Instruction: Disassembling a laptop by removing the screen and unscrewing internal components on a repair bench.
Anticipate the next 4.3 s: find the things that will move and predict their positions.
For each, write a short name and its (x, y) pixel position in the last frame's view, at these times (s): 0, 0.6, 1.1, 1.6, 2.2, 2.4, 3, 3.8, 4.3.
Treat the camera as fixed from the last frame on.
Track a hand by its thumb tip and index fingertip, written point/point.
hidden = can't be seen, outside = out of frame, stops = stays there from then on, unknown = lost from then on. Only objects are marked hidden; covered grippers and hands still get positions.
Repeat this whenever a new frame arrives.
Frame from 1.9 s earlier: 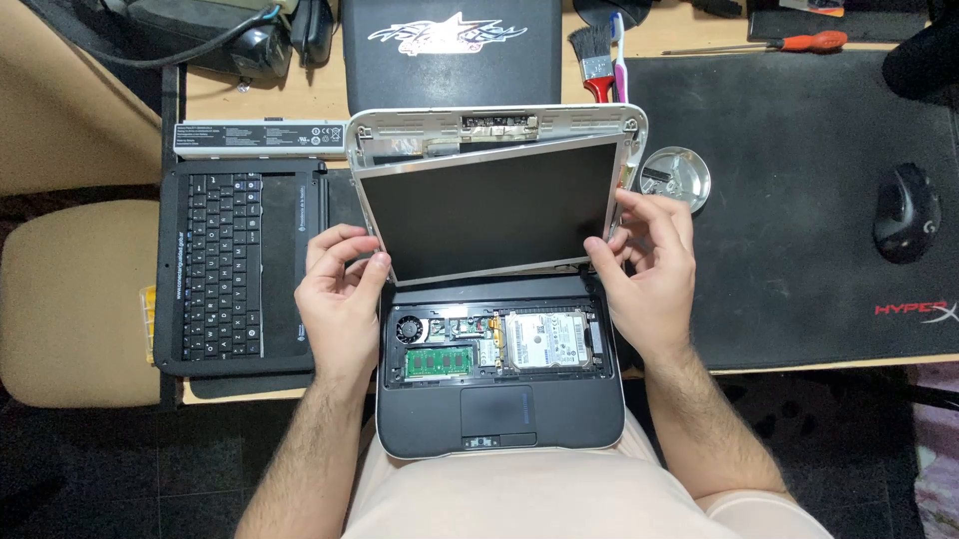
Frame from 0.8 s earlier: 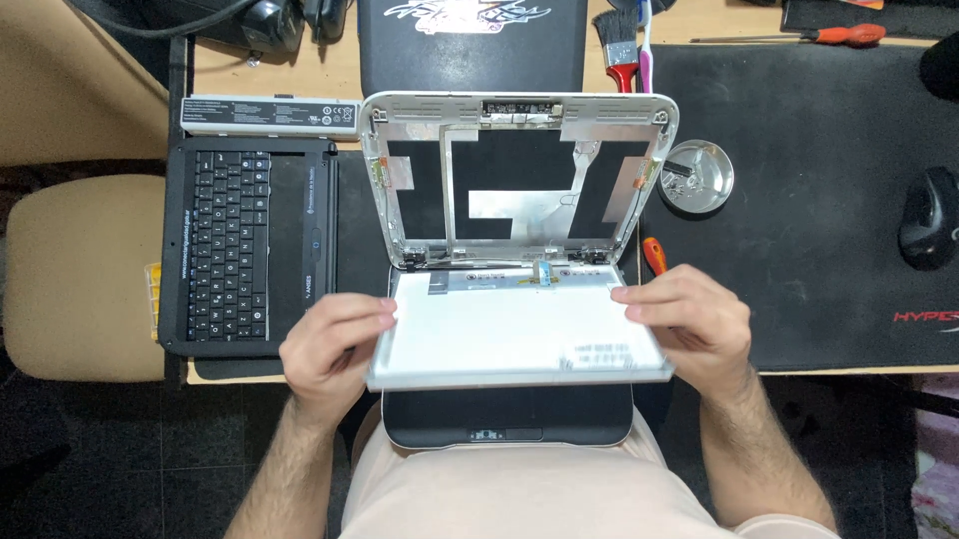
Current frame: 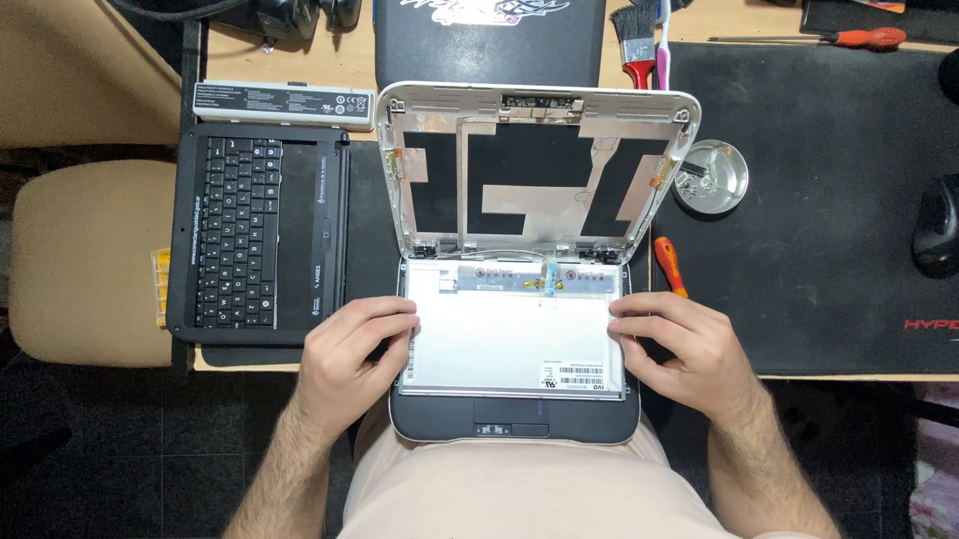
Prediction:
short orange-handled screwdriver: (670, 269) (670, 269) (678, 267) (618, 266) (618, 269) (619, 271) (618, 276) (602, 284) (604, 288)
left hand: (404, 323)/(420, 324) (413, 313)/(429, 314) (539, 305)/(535, 284) (534, 277)/(535, 278) (533, 274)/(536, 274) stops
right hand: (620, 333)/(609, 330) (632, 315)/(625, 308) (672, 274)/(682, 252) (584, 290)/(627, 231) (582, 289)/(623, 256) (584, 289)/(623, 258) (579, 291)/(625, 263) (568, 298)/(608, 270) (568, 300)/(610, 278)

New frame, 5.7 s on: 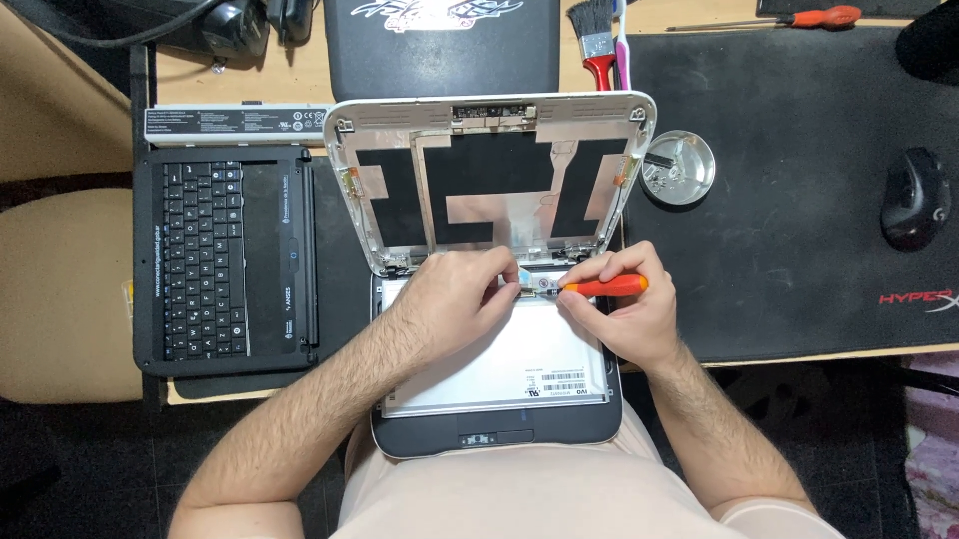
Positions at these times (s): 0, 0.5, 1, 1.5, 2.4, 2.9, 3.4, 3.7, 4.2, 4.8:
silver-framed LCD panel: (501, 347) (499, 348) (500, 342) (493, 346) (491, 363) (494, 377) (531, 385) (616, 351) (836, 150) (801, 155)
short orange-handled screwdriver: (598, 287) (596, 291) (637, 279) (644, 263) stops
left hand: (512, 284)/(513, 286) (512, 286)/(513, 286) (489, 303)/(499, 281) (365, 330)/(391, 317) (412, 457)/(402, 312) (390, 435)/(386, 314) (399, 377)/(400, 341) (454, 326)/(455, 293) (296, 284)/(338, 256) (345, 244)/(314, 239)
right hand: (563, 298)/(602, 277) (561, 301)/(599, 282) (610, 281)/(652, 257) (633, 277)/(640, 237) (598, 433)/(573, 308) (613, 443)/(569, 343) (624, 371)/(595, 346) (703, 374)/(694, 349) (863, 227)/(877, 196) (815, 216)/(856, 198)

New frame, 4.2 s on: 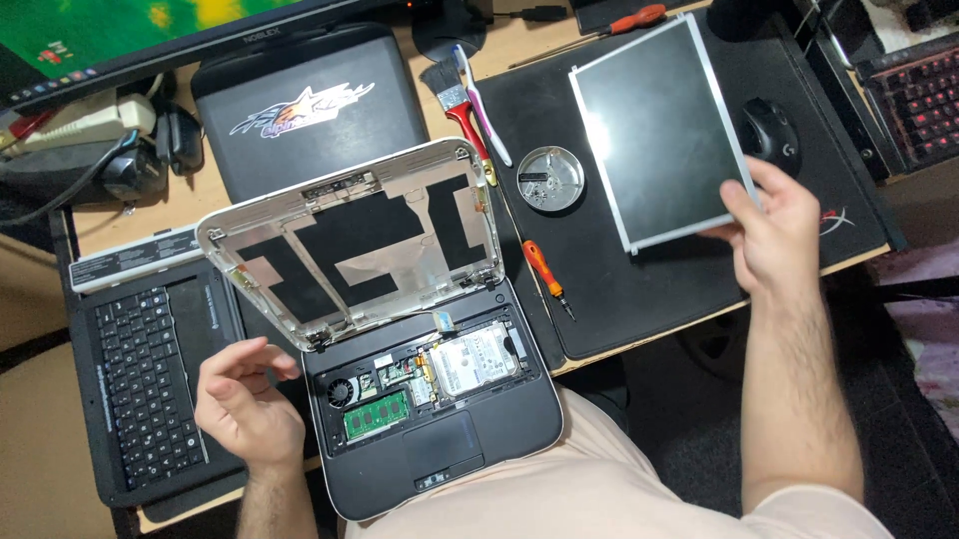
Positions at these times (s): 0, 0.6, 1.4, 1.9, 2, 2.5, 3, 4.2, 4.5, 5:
silver-framed LCD panel: (661, 132) (640, 143) (639, 109) (649, 103) (648, 103) (652, 97) (649, 86) (631, 101) stops
open white and dark gray laptop: (403, 323) (403, 323) (406, 324) (402, 325) (401, 325) (404, 323) (403, 323) (396, 325) (383, 305) (374, 289)
left hand: (213, 383)/(259, 345) (272, 332)/(239, 336) (257, 331)/(266, 307) (265, 330)/(274, 310) (266, 329)/(273, 311) (276, 328)/(278, 309) (276, 328)/(277, 311) (290, 360)/(256, 313) (293, 350)/(242, 299) (371, 338)/(284, 287)
right hand: (722, 185)/(726, 156) (684, 187)/(715, 162) (623, 195)/(645, 142) (626, 182)/(649, 133) (625, 181)/(648, 131) (626, 173)/(646, 125) (622, 159)/(640, 114) (518, 280)/(504, 235) (485, 282)/(492, 223) (447, 299)/(463, 228)

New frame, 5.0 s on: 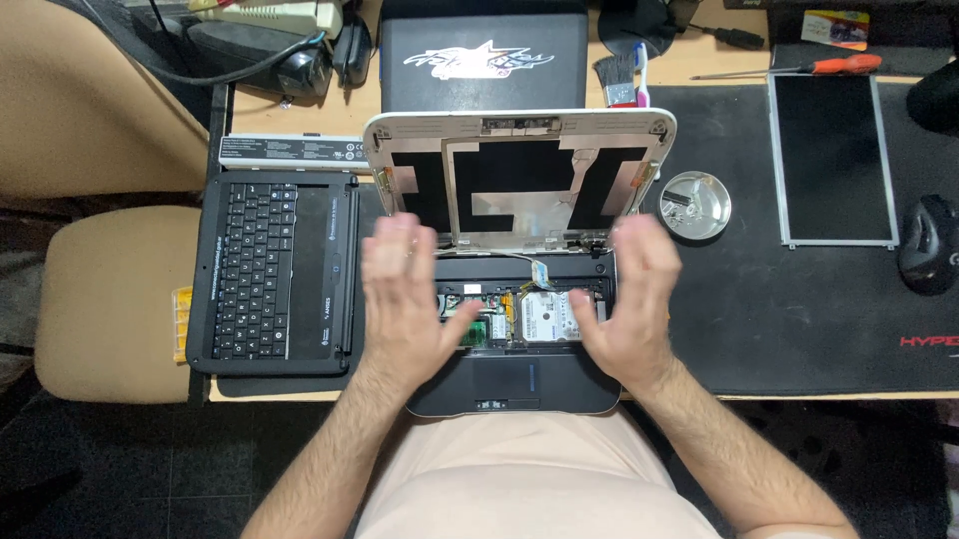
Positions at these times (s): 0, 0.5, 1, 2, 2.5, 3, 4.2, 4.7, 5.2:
short orange-handled screwdriver: (657, 299) (657, 299) (650, 274) (658, 247) (640, 252) (634, 258) (634, 267) (621, 252) (623, 250)
left hand: (485, 302)/(429, 228) (520, 315)/(462, 215) (428, 294)/(405, 252) (508, 253)/(504, 249) (499, 232)/(499, 229) (463, 276)/(465, 278) (441, 283)/(394, 236) (443, 283)/(398, 235) (440, 294)/(398, 248)
right hand: (573, 290)/(619, 227) (515, 314)/(534, 233) (644, 285)/(662, 244) (646, 250)/(680, 214) (626, 259)/(664, 221) (620, 266)/(654, 231) (630, 273)/(642, 241) (627, 240)/(620, 227) (635, 240)/(610, 225)

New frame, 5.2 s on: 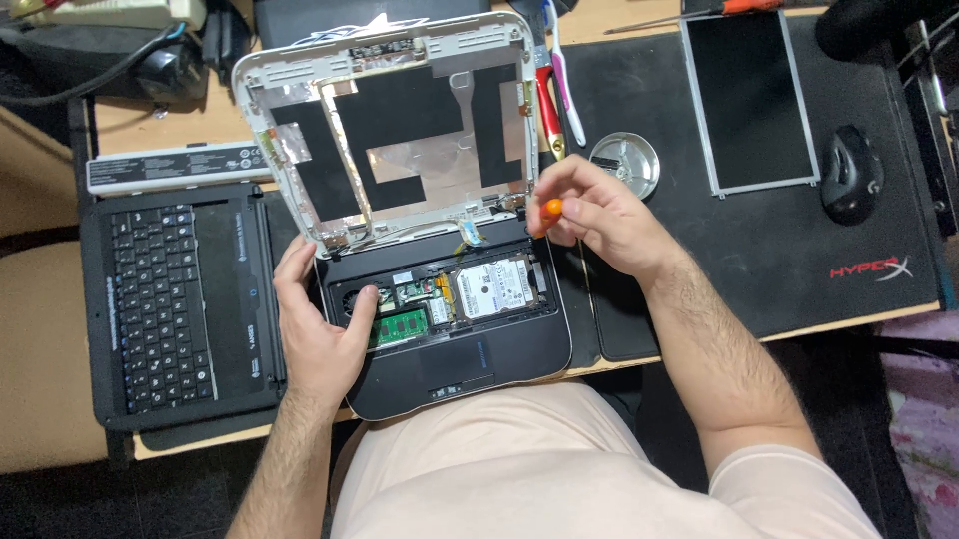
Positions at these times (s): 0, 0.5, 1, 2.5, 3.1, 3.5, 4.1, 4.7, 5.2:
short orange-handled screwdriver: (548, 214) (553, 211) (554, 211) (678, 128) (639, 149) (445, 244) (447, 263) (446, 257) (448, 256)
left hand: (367, 290)/(307, 247) (354, 290)/(310, 251) (352, 291)/(314, 257) (356, 288)/(319, 254) (342, 286)/(319, 255) (339, 286)/(320, 256) (351, 287)/(325, 257) stops
right hand: (559, 202)/(534, 189) (565, 190)/(544, 186) (574, 194)/(539, 176) (658, 134)/(661, 128) (615, 153)/(618, 156) (440, 258)/(422, 219) (438, 266)/(419, 249) (448, 252)/(431, 236) (459, 236)/(437, 250)

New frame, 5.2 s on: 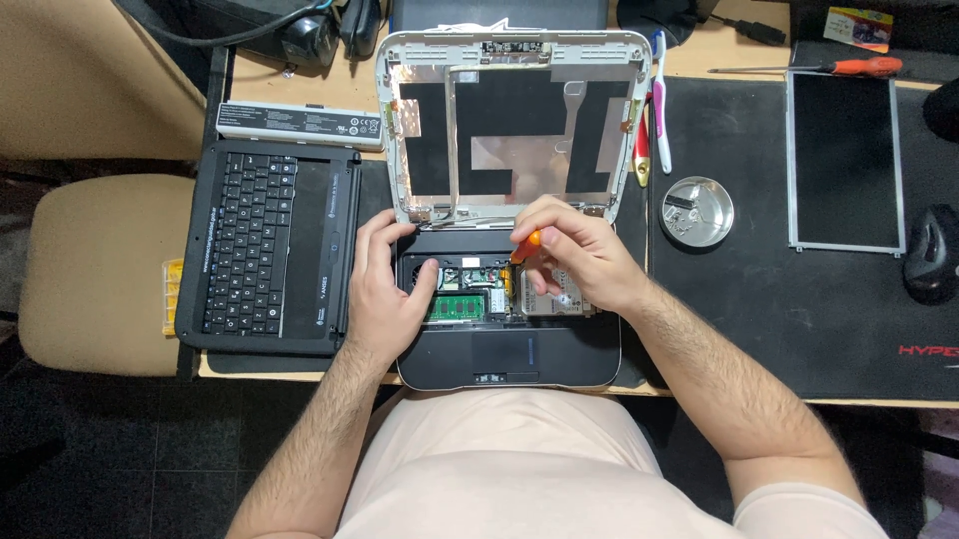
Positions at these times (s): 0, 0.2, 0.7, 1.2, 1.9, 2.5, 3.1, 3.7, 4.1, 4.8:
short orange-handled screwdriver: (526, 247) (535, 254) (524, 247) (527, 241) (536, 236) (736, 166) (731, 176) (493, 241) (492, 254) (495, 252)
right hand: (541, 231)/(516, 240) (521, 267)/(530, 242) (533, 239)/(510, 240) (545, 228)/(504, 224) (532, 244)/(510, 220) (704, 183)/(710, 167) (719, 173)/(694, 187) (487, 252)/(473, 213) (485, 263)/(472, 233) (496, 252)/(480, 229)

